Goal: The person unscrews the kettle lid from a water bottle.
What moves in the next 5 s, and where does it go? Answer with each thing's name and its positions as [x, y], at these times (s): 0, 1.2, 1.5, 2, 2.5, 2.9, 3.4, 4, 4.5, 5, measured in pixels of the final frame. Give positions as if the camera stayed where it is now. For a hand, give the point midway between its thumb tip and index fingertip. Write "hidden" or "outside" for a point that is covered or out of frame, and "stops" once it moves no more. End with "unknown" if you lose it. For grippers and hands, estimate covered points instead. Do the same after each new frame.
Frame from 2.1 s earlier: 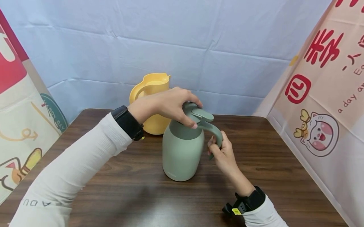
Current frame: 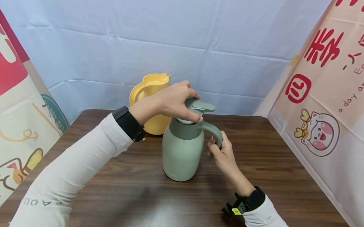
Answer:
green lid with white stopper: [189, 109] [181, 110] [173, 112] [157, 116] [149, 122] [148, 128] [147, 134] [145, 144] [146, 149] [146, 150]
left hand: [204, 110] [196, 108] [187, 110] [171, 114] [163, 123] [161, 129] [158, 136] [155, 146] [156, 151] [156, 152]

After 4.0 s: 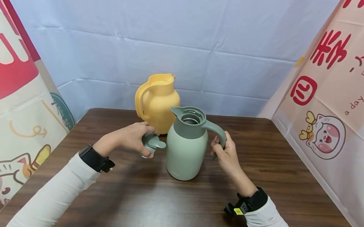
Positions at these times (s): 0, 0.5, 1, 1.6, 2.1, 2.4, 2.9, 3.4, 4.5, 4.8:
green lid with white stopper: [150, 143] [151, 148] [150, 149] [147, 163] [148, 159] [148, 158] [146, 158] [147, 156] [148, 164] [148, 163]
left hand: [160, 146] [160, 151] [160, 151] [155, 158] [150, 156] [149, 157] [145, 160] [146, 158] [148, 167] [148, 165]

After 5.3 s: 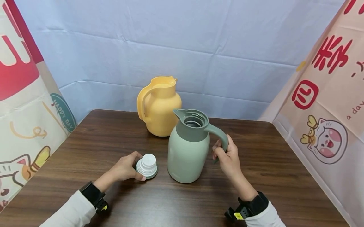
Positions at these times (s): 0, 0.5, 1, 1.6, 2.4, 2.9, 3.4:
green thermos jug: [189, 150] [189, 150] [191, 149] [203, 136] [216, 128] [228, 124] [238, 123]
green lid with white stopper: [147, 167] [147, 168] [152, 164] [169, 153] [186, 148] [198, 145] [207, 138]
left hand: [148, 169] [148, 170] [153, 167] [170, 156] [186, 151] [199, 149] [209, 144]
right hand: [221, 146] [220, 146] [225, 140] [236, 130] [249, 124] [260, 122] [271, 121]

